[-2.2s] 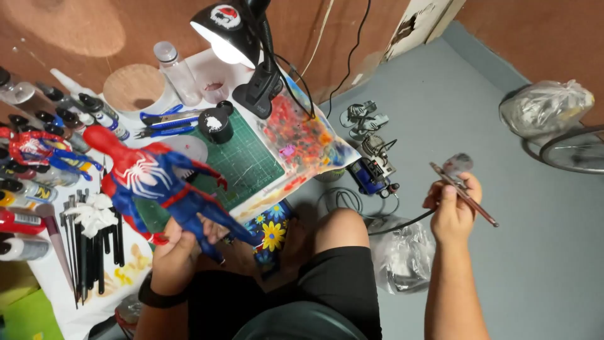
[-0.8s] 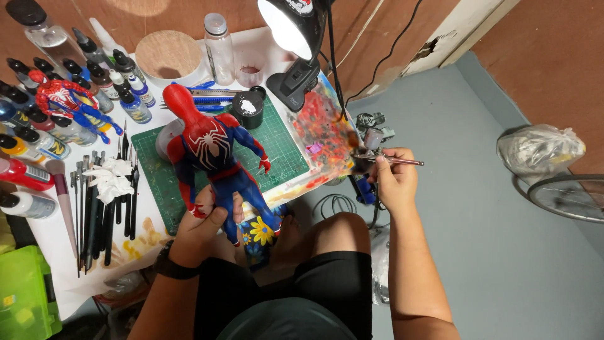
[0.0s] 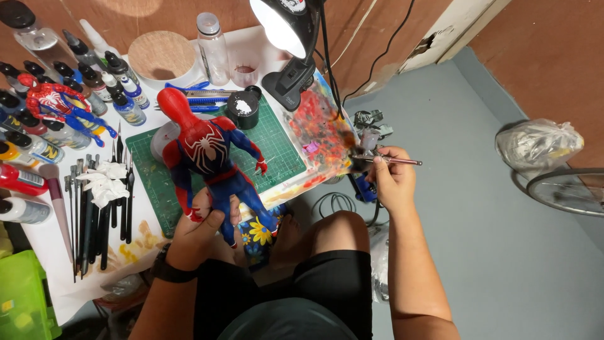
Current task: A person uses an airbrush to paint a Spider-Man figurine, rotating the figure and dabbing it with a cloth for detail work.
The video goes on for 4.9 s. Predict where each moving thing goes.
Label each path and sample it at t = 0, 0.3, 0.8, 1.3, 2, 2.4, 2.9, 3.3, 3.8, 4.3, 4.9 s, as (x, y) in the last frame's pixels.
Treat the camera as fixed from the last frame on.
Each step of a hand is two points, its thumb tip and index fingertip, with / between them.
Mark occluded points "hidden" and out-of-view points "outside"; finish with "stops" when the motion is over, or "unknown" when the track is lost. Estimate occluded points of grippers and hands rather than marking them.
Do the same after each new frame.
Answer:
silver airbrush with red handle: (382, 159) (381, 158) (383, 159) (402, 164) (404, 165) (402, 161) (399, 160) (388, 163) (378, 166) stops
right hand: (380, 158)/(380, 151) (379, 159)/(381, 145) (381, 160)/(382, 151) (398, 162)/(400, 159) (404, 156)/(402, 160) (404, 154)/(401, 157) (393, 157)/(395, 156) (388, 162)/(386, 155) (376, 164)/(375, 155) stops

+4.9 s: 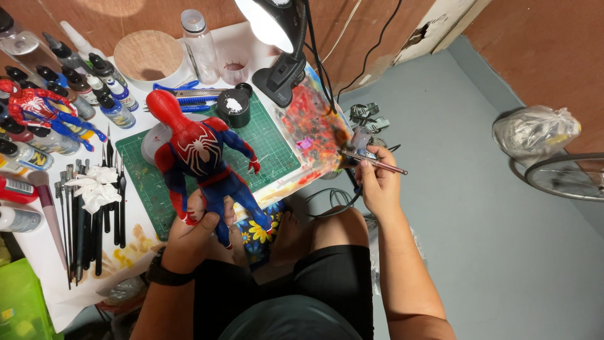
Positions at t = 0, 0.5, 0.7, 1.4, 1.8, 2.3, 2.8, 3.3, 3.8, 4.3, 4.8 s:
silver airbrush with red handle: (370, 161) (373, 163) (374, 164) (376, 164) (376, 166) (370, 166) (373, 165) (374, 166) (377, 164) (377, 131) (376, 124)
right hand: (367, 161)/(369, 148) (369, 163)/(369, 153) (371, 164)/(372, 156) (372, 165)/(371, 156) (372, 167)/(376, 152) (368, 168)/(368, 159) (370, 167)/(370, 159) (372, 168)/(373, 160) (374, 164)/(375, 154) (373, 134)/(369, 128) (368, 129)/(366, 124)

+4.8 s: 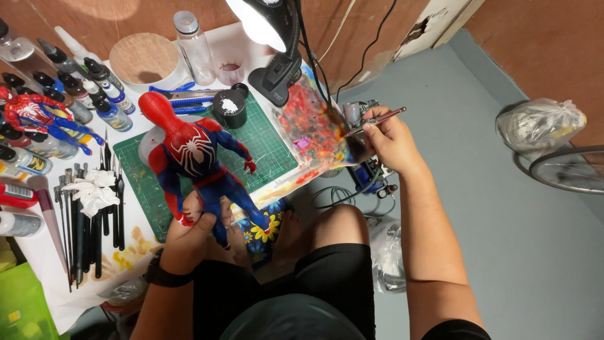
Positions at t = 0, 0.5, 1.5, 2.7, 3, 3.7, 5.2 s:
silver airbrush with red handle: (372, 122) (372, 122) (377, 120) (385, 112) (388, 113) (375, 106) (376, 110)
right hand: (365, 127)/(362, 122) (367, 128)/(364, 122) (370, 125)/(367, 120) (380, 115)/(378, 110) (384, 115)/(382, 111) (370, 108)/(368, 103) (372, 110)/(369, 109)

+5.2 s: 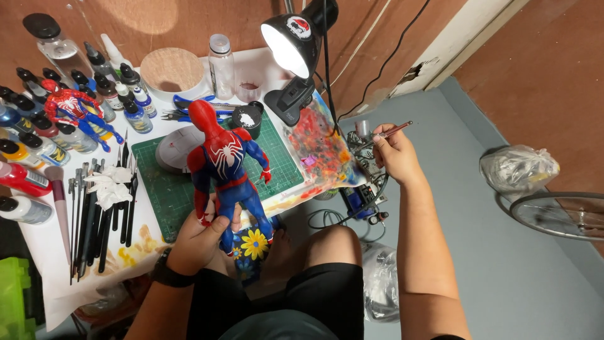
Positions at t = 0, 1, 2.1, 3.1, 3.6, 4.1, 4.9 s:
silver airbrush with red handle: (379, 137) (393, 136) (390, 141) (381, 141) (368, 155) (358, 162) (354, 165)
right hand: (376, 137)/(373, 136) (391, 135)/(388, 132) (387, 141)/(383, 135) (376, 140)/(373, 137) (366, 157)/(363, 151) (354, 165)/(352, 160) (351, 168)/(348, 162)

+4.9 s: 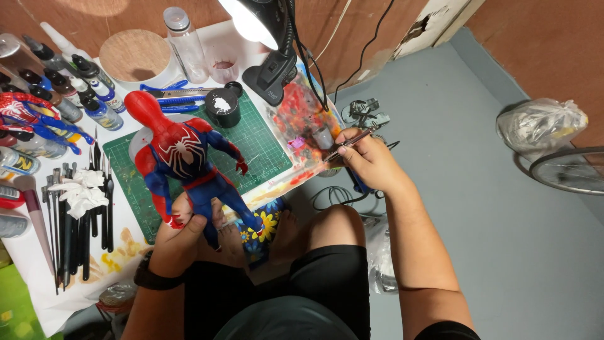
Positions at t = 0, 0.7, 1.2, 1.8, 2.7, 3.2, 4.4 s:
silver airbrush with red handle: (344, 144) (344, 144) (343, 145) (377, 163) (354, 182) (334, 188) (363, 158)
left hand: (201, 212)/(217, 199) (202, 211)/(215, 199) (202, 211)/(214, 199) (208, 210)/(223, 211) (167, 182)/(241, 171) (215, 205)/(225, 210) (205, 209)/(217, 203)
right hand: (341, 148)/(338, 142) (340, 147)/(336, 142) (342, 146)/(338, 141) (370, 162)/(365, 155) (349, 184)/(346, 184) (322, 188)/(324, 186) (361, 161)/(359, 148)

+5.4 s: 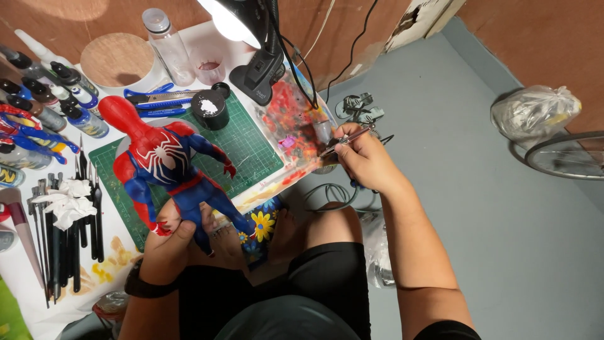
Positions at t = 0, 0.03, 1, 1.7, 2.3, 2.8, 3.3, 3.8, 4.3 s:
silver airbrush with red handle: (342, 141) (342, 141) (340, 144) (336, 142) (386, 142) (389, 151) (388, 148) (374, 156) (364, 161)
left hand: (190, 219)/(203, 184) (190, 220)/(204, 188) (192, 221)/(207, 208) (193, 223)/(207, 207) (192, 223)/(207, 207) (193, 220)/(208, 204) (195, 221)/(207, 215) (189, 224)/(200, 203) (193, 222)/(209, 220)
right hand: (339, 145)/(337, 140) (340, 146)/(337, 140) (338, 149)/(334, 143) (333, 146)/(329, 142) (382, 143)/(380, 138) (386, 152)/(389, 148) (384, 150)/(385, 143) (368, 157)/(372, 152) (360, 162)/(362, 158)

